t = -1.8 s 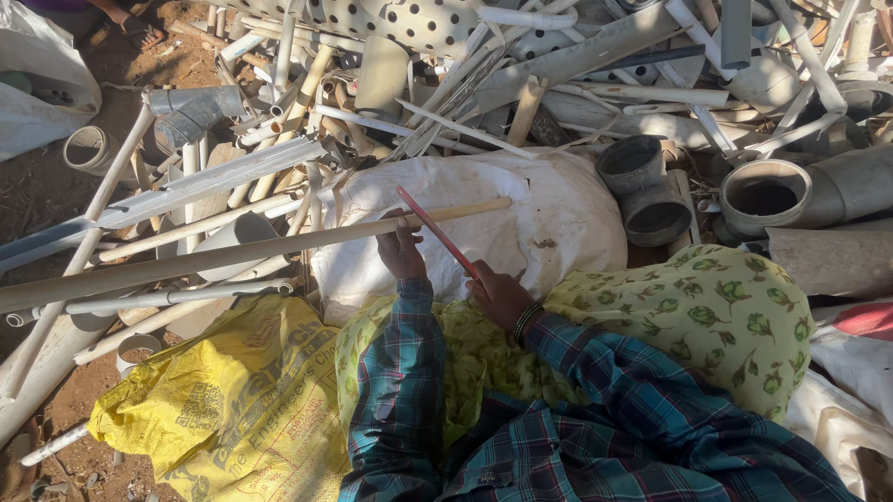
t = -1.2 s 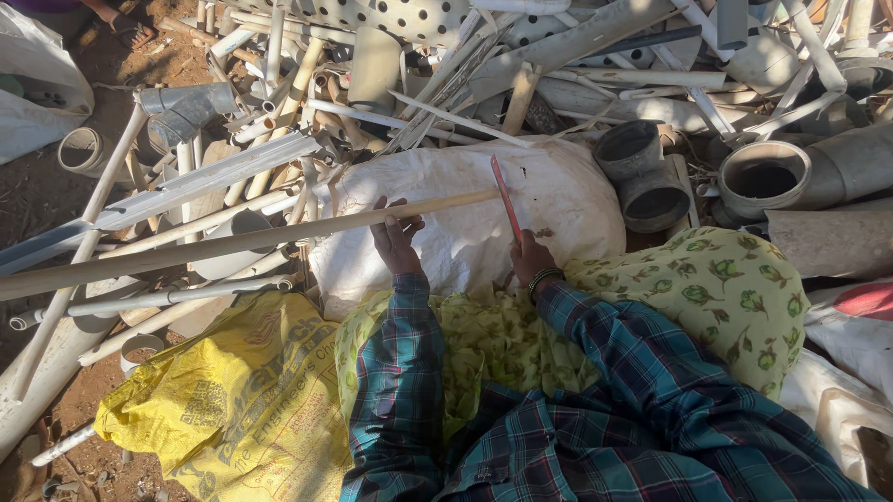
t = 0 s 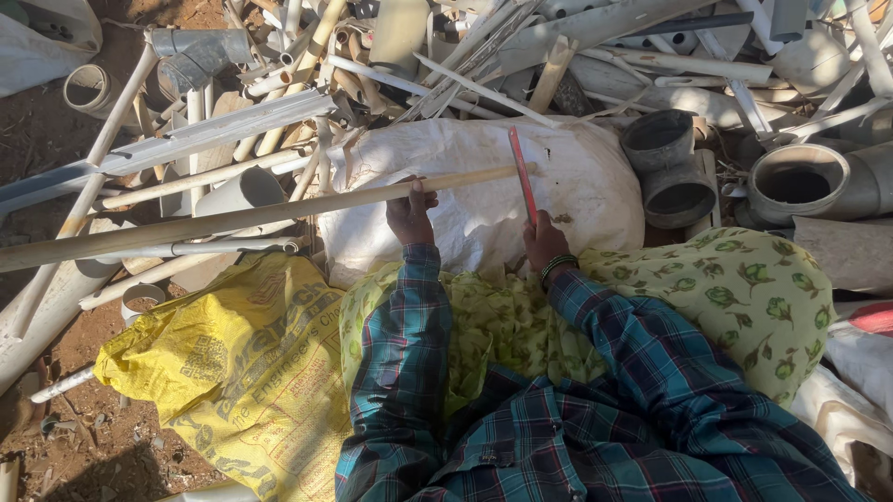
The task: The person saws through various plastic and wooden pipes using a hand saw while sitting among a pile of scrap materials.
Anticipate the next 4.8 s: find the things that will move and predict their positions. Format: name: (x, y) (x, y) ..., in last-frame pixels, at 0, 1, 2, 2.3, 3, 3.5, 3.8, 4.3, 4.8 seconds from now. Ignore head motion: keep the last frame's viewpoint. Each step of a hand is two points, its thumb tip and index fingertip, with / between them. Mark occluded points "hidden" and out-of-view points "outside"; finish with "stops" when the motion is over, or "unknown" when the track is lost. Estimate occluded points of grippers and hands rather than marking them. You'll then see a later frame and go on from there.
long beige plastic pipe: (276, 212) (274, 207) (264, 213) (271, 201) (271, 180) (300, 191) (298, 187) (306, 181) (323, 168)
red hand saw blade: (523, 176) (462, 200) (522, 181) (485, 185) (479, 189) (476, 170) (459, 182) (482, 171) (511, 179)
left hand: (413, 180)/(412, 176) (422, 182)/(418, 174) (412, 181)/(406, 173) (416, 183)/(408, 172) (444, 184)/(440, 174) (419, 176)/(417, 170) (424, 179)/(424, 173) (422, 175)/(421, 170) (442, 175)/(434, 168)
right hand: (513, 236)/(522, 231) (498, 243)/(506, 232) (510, 238)/(519, 232) (505, 240)/(513, 232) (503, 242)/(505, 233) (493, 227)/(500, 223) (495, 233)/(499, 225) (499, 229)/(505, 224) (506, 226)/(513, 224)

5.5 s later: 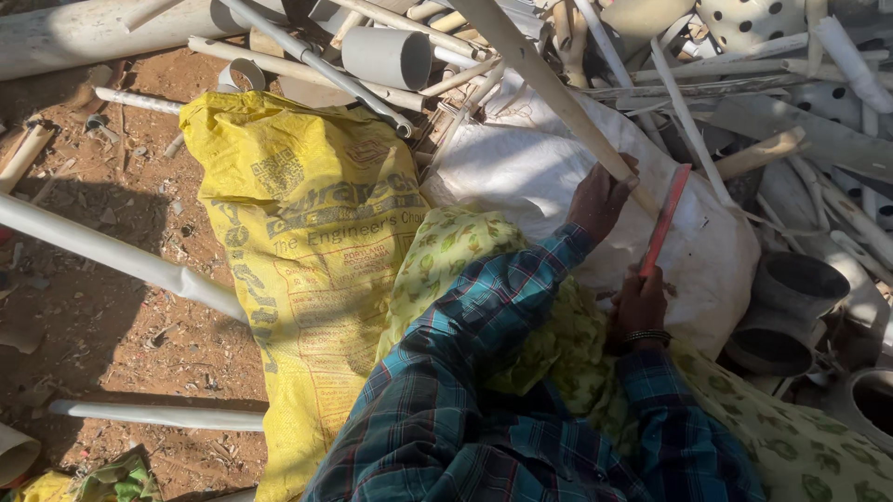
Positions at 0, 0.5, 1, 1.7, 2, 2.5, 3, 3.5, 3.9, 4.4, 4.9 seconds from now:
long beige plastic pipe: (555, 95) (514, 108) (458, 121) (558, 117) (541, 107) (527, 116) (599, 174) (591, 175) (605, 179) (605, 174) (589, 176)
red hand saw blade: (666, 220) (664, 237) (633, 232) (668, 238) (635, 203) (667, 238) (651, 207) (612, 182) (611, 186) (658, 224) (655, 231)
left hand: (633, 180)/(627, 162) (624, 179)/(613, 170) (608, 167)/(600, 167) (634, 198)/(626, 185) (622, 190)/(614, 169) (605, 184)/(598, 172) (599, 171)/(591, 159) (593, 177)/(580, 170) (594, 172)/(590, 155) (590, 169)/(580, 145) (583, 166)/(564, 151)
right hand: (632, 273)/(635, 268) (615, 272)/(626, 267) (604, 275)/(606, 273) (622, 270)/(624, 270) (611, 269)/(617, 259) (620, 270)/(629, 263) (606, 259)/(613, 256) (596, 260)/(603, 253) (594, 259)/(601, 253) (602, 265)/(604, 268) (600, 271)/(602, 275)

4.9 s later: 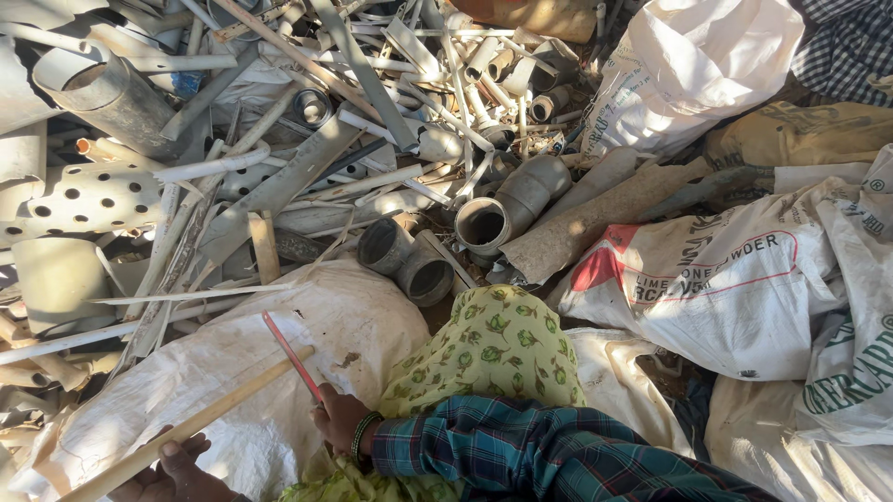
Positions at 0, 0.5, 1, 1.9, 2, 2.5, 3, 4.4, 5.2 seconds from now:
long beige plastic pipe: (188, 427) (129, 470) outside outside outside outside outside outside outside
red hand saw blade: (293, 357) (256, 385) (278, 381) (322, 349) (291, 364) (267, 389) (307, 353) (271, 377) (263, 398)
left hand: (165, 440)/(141, 449) (188, 436)/(173, 429) (209, 424)/(196, 420) (203, 426)/(192, 424) (213, 425)/(198, 423) (214, 425)/(198, 423) (193, 430)/(184, 430) (214, 421)/(199, 423) (207, 424)/(195, 418)
right hand: (309, 426)/(319, 418) (298, 435)/(298, 417) (316, 433)/(314, 417) (329, 416)/(335, 408) (318, 427)/(314, 412) (311, 434)/(305, 417) (326, 421)/(327, 403) (308, 433)/(299, 414) (311, 443)/(300, 425)

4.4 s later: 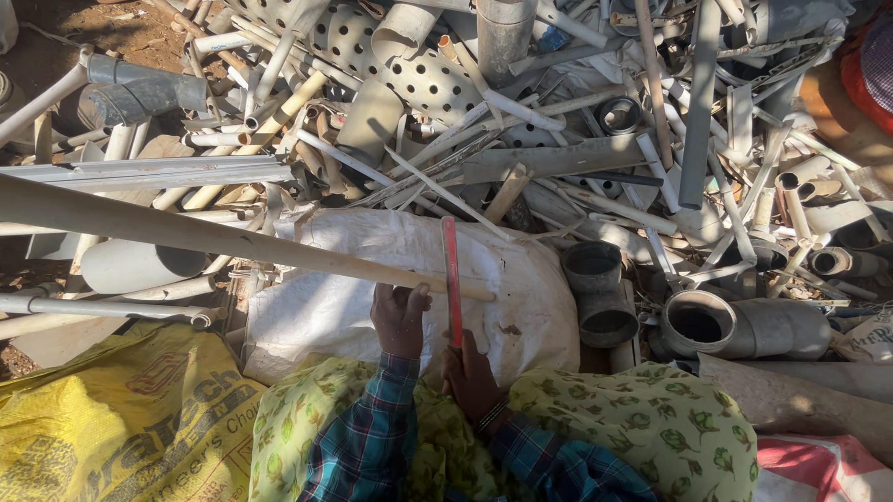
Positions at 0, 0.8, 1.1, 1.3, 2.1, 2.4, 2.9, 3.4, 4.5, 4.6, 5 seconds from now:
long beige plastic pipe: (254, 247) (257, 243) (249, 237) (246, 232) (242, 251) (237, 234) (248, 235) (254, 251) (258, 252) (256, 239) (253, 265)
red hand saw blade: (453, 283) (436, 292) (490, 289) (450, 283) (462, 279) (436, 289) (465, 274) (494, 289) (492, 280) (494, 286) (493, 287)
left hand: (423, 282)/(408, 275) (417, 280)/(407, 269) (399, 274)/(393, 262) (408, 274)/(400, 266) (407, 273)/(398, 266) (418, 277)/(407, 268) (417, 280)/(406, 267) (425, 284)/(412, 273) (425, 285)/(414, 269) (429, 284)/(421, 266) (424, 282)/(413, 277)
right hand: (450, 343)/(449, 324) (444, 352)/(442, 333) (461, 341)/(466, 328) (451, 343)/(455, 325) (455, 342)/(462, 324) (444, 349)/(443, 330) (460, 341)/(466, 326) (467, 337)/(473, 330) stops

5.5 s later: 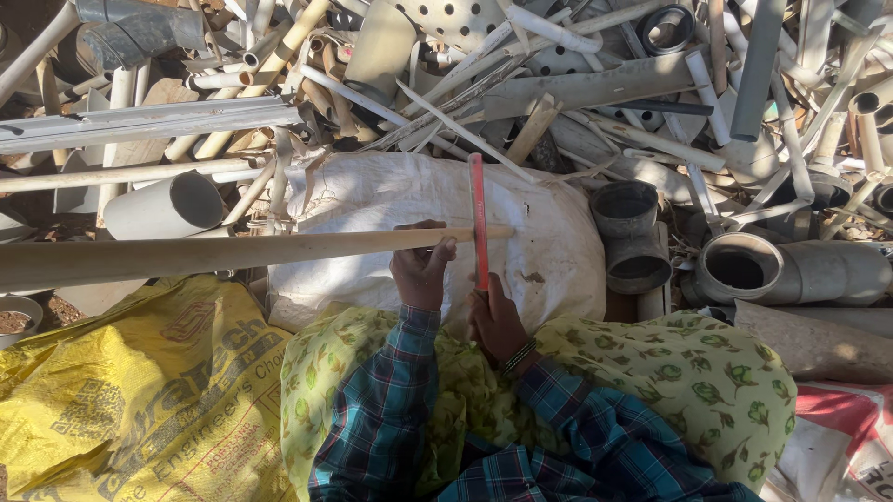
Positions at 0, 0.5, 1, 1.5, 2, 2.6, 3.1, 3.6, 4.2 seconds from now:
long beige plastic pipe: (265, 250) (269, 259) (264, 272) (264, 293) (258, 273) (317, 269) (254, 300) (257, 308) (257, 295)
red hand saw blade: (480, 223) (483, 221) (508, 237) (463, 233) (483, 225) (421, 248) (495, 210) (482, 221) (433, 234)
left hand: (451, 235)/(434, 227) (446, 234)/(432, 228) (425, 227)/(417, 223) (429, 227)/(419, 231) (359, 235)/(364, 231) (378, 235)/(395, 234) (374, 229)/(386, 226) (387, 230)/(391, 224) (387, 226)/(372, 198)
right hand: (475, 291)/(476, 271) (477, 291)/(483, 275) (480, 290)/(483, 281) (468, 293)/(469, 276) (478, 287)/(487, 266) (456, 301)/(456, 276) (493, 274)/(487, 273) (480, 285)/(481, 267) (467, 293)/(468, 269)

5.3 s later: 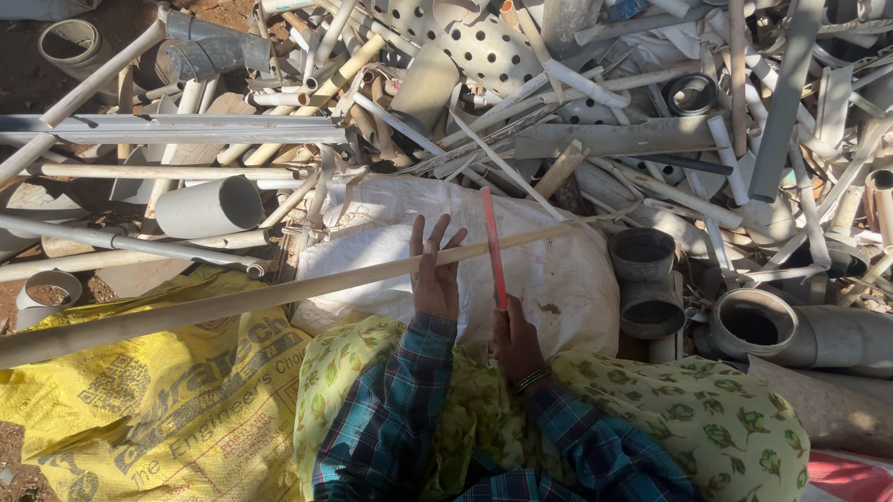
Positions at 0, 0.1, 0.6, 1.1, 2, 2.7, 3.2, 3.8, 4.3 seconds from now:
long beige plastic pipe: (300, 290) (299, 286) (325, 267) (332, 278) (334, 294) (336, 277) (333, 293) (337, 263) (333, 254)
red hand saw blade: (494, 248) (446, 272) (488, 251) (536, 238) (531, 244) (536, 241) (525, 238) (467, 254) (527, 237)
left hand: (427, 246)/(419, 217) (422, 248)/(417, 219) (442, 249)/(449, 230) (454, 253)/(462, 236) (469, 253)/(462, 231) (458, 251)/(456, 231) (456, 247)/(455, 232) (451, 248)/(455, 228) (448, 251)/(452, 232)
right hand: (495, 310)/(497, 294) (487, 321)/(490, 297) (495, 315)/(499, 298) (516, 302)/(515, 293) (513, 301)/(515, 298) (513, 304)/(514, 295) (509, 302)/(511, 287) (494, 310)/(492, 290) (512, 303)/(520, 288)

